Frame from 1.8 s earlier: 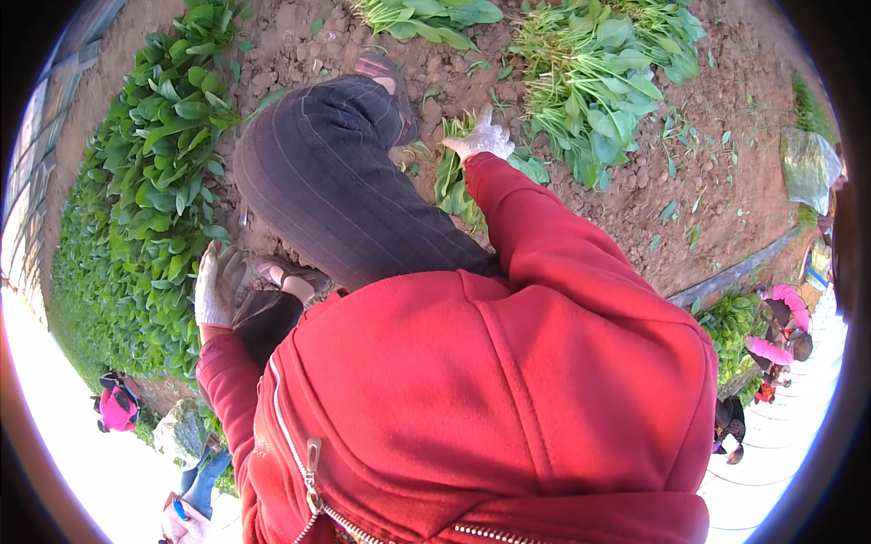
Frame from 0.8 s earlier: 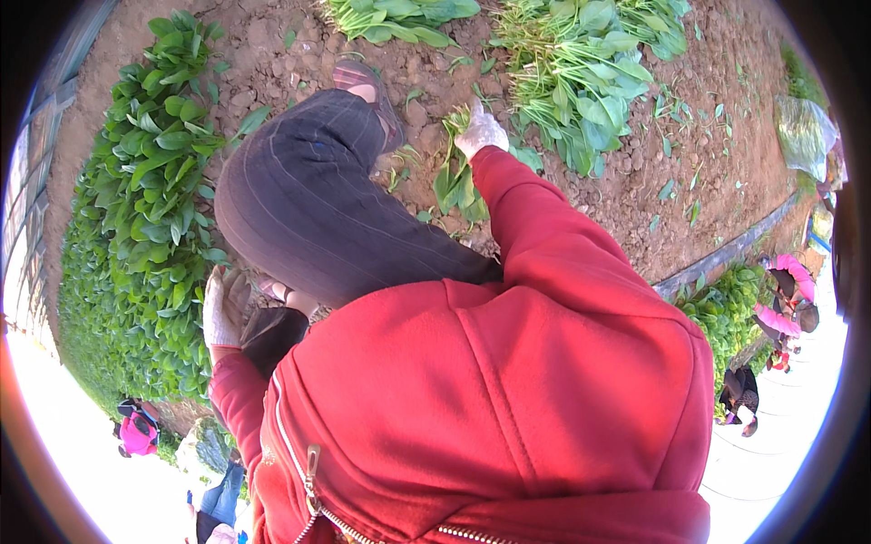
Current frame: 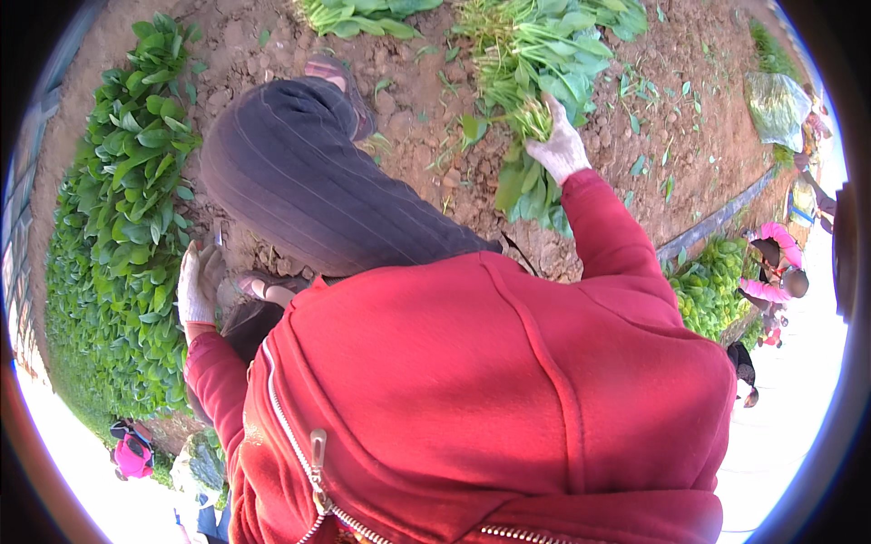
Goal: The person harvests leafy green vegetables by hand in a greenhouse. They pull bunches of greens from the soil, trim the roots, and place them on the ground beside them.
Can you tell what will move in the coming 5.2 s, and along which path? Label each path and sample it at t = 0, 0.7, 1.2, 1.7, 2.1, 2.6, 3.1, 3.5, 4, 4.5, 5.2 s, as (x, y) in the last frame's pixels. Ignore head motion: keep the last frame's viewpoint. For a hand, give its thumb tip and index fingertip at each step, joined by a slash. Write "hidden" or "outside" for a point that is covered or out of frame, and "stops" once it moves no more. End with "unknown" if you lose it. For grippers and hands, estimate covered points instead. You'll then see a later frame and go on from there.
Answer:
bunch of leafy greens: (533, 160) (495, 150) outside outside outside outside outside outside hidden hidden hidden
left hand: (188, 254)/(197, 241) (194, 252)/(197, 237) (201, 257)/(203, 243) (215, 245)/(220, 237) (222, 237)/(229, 228) (219, 233)/(226, 226) (188, 226)/(190, 216) (159, 340)/(145, 324) (192, 380)/(162, 378) outside outside
right hand: (528, 138)/(547, 95) (494, 132)/(511, 83) outside outside outside outside outside (353, 29)/(356, 13) (183, 232)/(160, 217) (227, 168)/(216, 139) (230, 173)/(214, 150)

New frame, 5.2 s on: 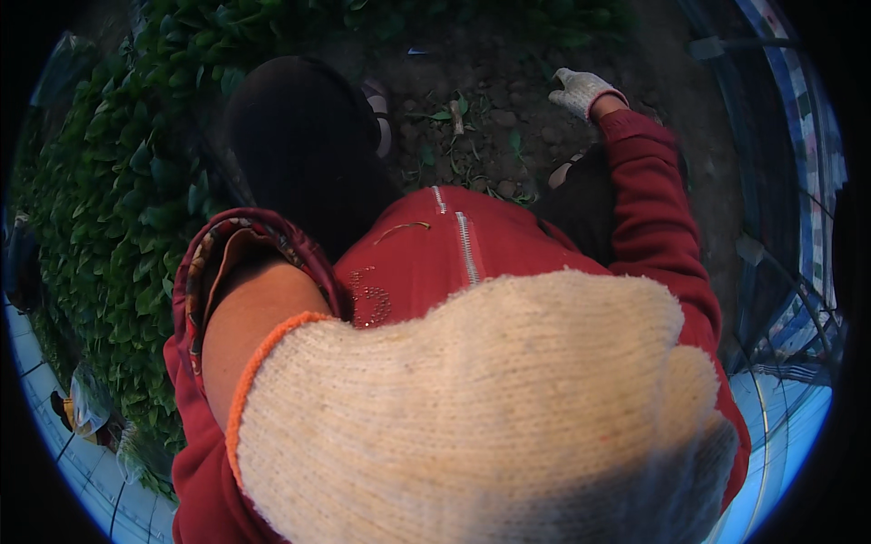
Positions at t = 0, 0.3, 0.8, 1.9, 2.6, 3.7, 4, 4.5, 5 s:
small wooden-handled sickle: (453, 97) (453, 97) (453, 97) (437, 93) (565, 11) (603, 76) (598, 61) (585, 53) (578, 44)
bunch of leafy greens: hidden hidden hidden hidden (625, 19) (601, 4) outside outside outside
left hand: (558, 496)/(628, 478) (599, 305)/(677, 228) (429, 4)/outside (431, 47)/(429, 21) (489, 77)/(483, 61) (576, 35)/(591, 27) (557, 19)/(577, 10) (555, 19)/(571, 10) (555, 19)/(566, 9)
right hand: (553, 97)/(558, 77) (553, 135)/(553, 115) (480, 179)/(480, 164) (431, 117)/(439, 110) (541, 43)/(546, 45) (584, 79)/(584, 86) (577, 65)/(577, 73) (564, 56)/(566, 65) (558, 45)/(559, 52)

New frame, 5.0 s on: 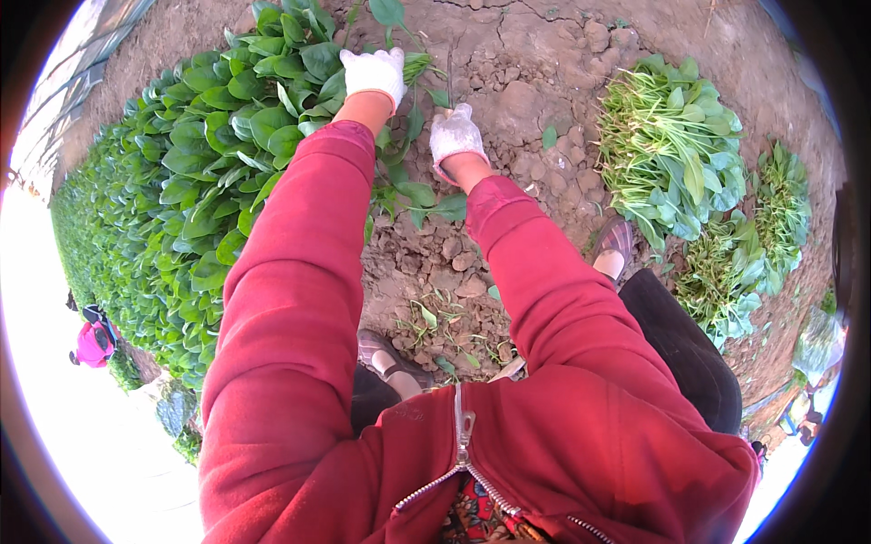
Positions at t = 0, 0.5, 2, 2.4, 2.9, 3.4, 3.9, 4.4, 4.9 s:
small wooden-handled sickle: (450, 90) (454, 91) (441, 122) (462, 128) (507, 200) hidden hidden hidden hidden
bunch of leafy greens: (365, 68) (369, 75) (362, 83) (331, 74) (253, 237) (231, 387) (272, 471) (328, 474) (363, 474)
left hand: (399, 85)/(390, 54) (402, 85)/(392, 61) (386, 90)/(362, 78) (345, 58)/(330, 52) (231, 237)/(239, 210) (219, 373)/(217, 340) (253, 454)/(234, 400) (325, 476)/(298, 433) (273, 450)/(275, 422)
right hand: (436, 117)/(448, 115) (448, 118)/(465, 113) (431, 146)/(443, 149) (448, 151)/(460, 151) (495, 227)/(502, 221) (301, 340)/(284, 300) (266, 488)/(243, 510) (279, 465)/(268, 451) (311, 469)/(297, 459)

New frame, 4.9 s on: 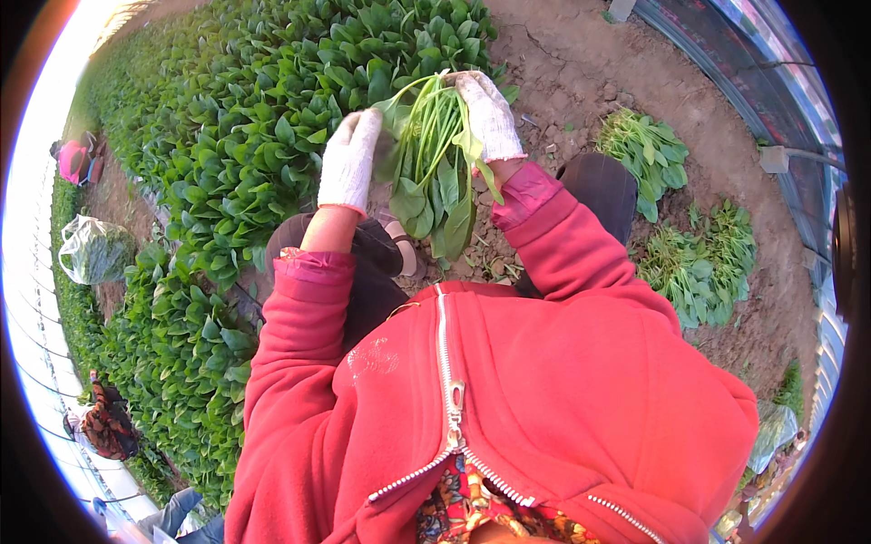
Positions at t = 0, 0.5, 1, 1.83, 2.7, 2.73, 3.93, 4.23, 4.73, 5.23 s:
small wooden-handled sickle: hidden hidden hidden hidden hidden hidden hidden hidden (524, 164) (522, 144)
bunch of leafy greens: (435, 160) (421, 180) (396, 182) (502, 115) (587, 276) (584, 276) (589, 295) (577, 290) (556, 280) hidden
left hand: (372, 113)/(378, 113) (406, 126)/(405, 92) (393, 136)/(376, 104) (496, 47)/(492, 31) (460, 142)/(453, 137) (460, 144)/(453, 139) (471, 169)/(463, 165) (453, 182)/(442, 169) (470, 173)/(466, 166) (487, 169)/(483, 159)
right hand: (460, 77)/(443, 79) (418, 113)/(417, 105) (398, 88)/(409, 78) (510, 145)/(540, 88) (586, 285)/(590, 266) (585, 286)/(587, 266) (581, 258)/(587, 246) (624, 139)/(628, 135) (519, 150)/(522, 146) (506, 135)/(505, 133)

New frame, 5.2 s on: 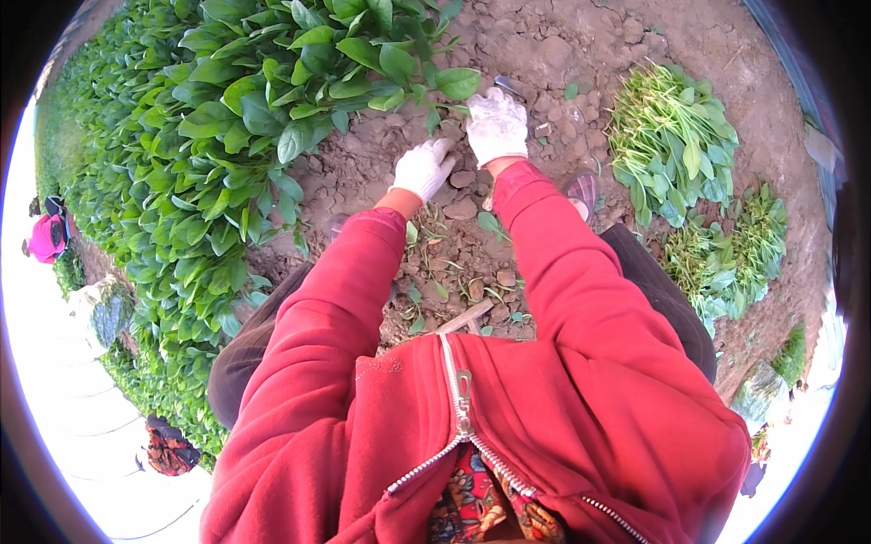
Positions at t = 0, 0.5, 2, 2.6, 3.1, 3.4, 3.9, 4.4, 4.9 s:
small wooden-handled sickle: (501, 125) (503, 113) (457, 101) (462, 99) (463, 142) (454, 142) (441, 150) (442, 145) (466, 166)
bunch of leafy greens: (401, 75) (408, 58) (381, 59) (377, 59) (366, 74) (364, 80) stops
left hand: (454, 161)/(447, 143) (461, 79)/(469, 64) (406, 42)/(405, 40) (398, 44)/(396, 42) (390, 69)/(388, 67) (400, 107)/(395, 76) (389, 89)/(390, 84) (388, 87)/(389, 84) (383, 92)/(392, 70)
right hand: (475, 113)/(474, 107) (474, 114)/(496, 102) (449, 121)/(453, 118) (450, 122)/(457, 116) (454, 171)/(465, 164) (443, 168)/(453, 163) (431, 170)/(441, 168) (436, 167)/(443, 165) (464, 161)/(486, 151)

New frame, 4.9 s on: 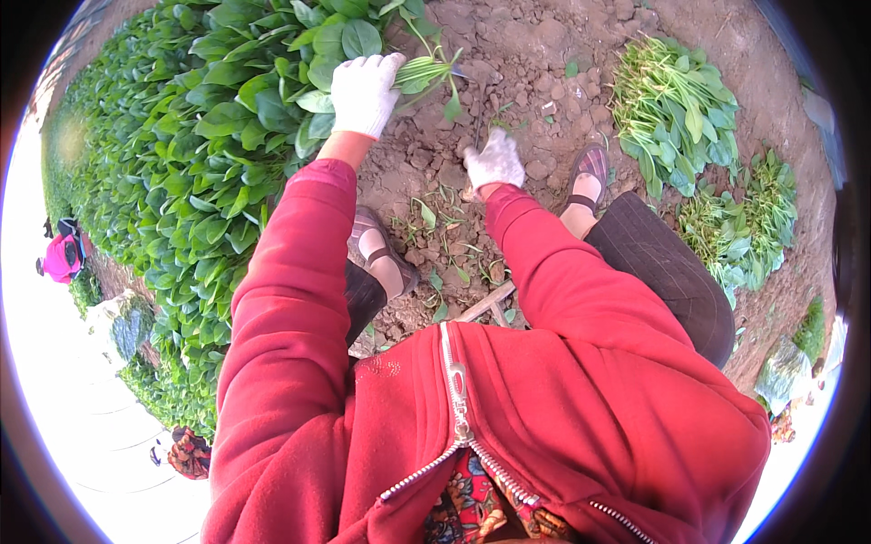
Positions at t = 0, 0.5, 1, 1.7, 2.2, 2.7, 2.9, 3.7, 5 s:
small wooden-handled sickle: (478, 150) (517, 164) stops
bunch of leafy greens: (378, 75) (366, 93) (475, 208) (455, 200) (460, 222) (703, 319) (678, 299) (617, 254) hidden
left hand: (392, 82)/(399, 60) (376, 100)/(340, 65) (421, 179)/(457, 130) (420, 173)/(424, 141) (385, 167)/(385, 127) (382, 190)/(388, 170) (372, 201)/(377, 187) (406, 221)/(405, 208) (409, 205)/(398, 192)
right hand: (475, 145)/(495, 135) (415, 16)/(419, 14) (490, 124)/(474, 96) (443, 163)/(426, 118) (496, 151)/(486, 99) (732, 328)/(742, 319) (676, 299)/(676, 286) (570, 255)/(567, 241) (621, 103)/(615, 75)

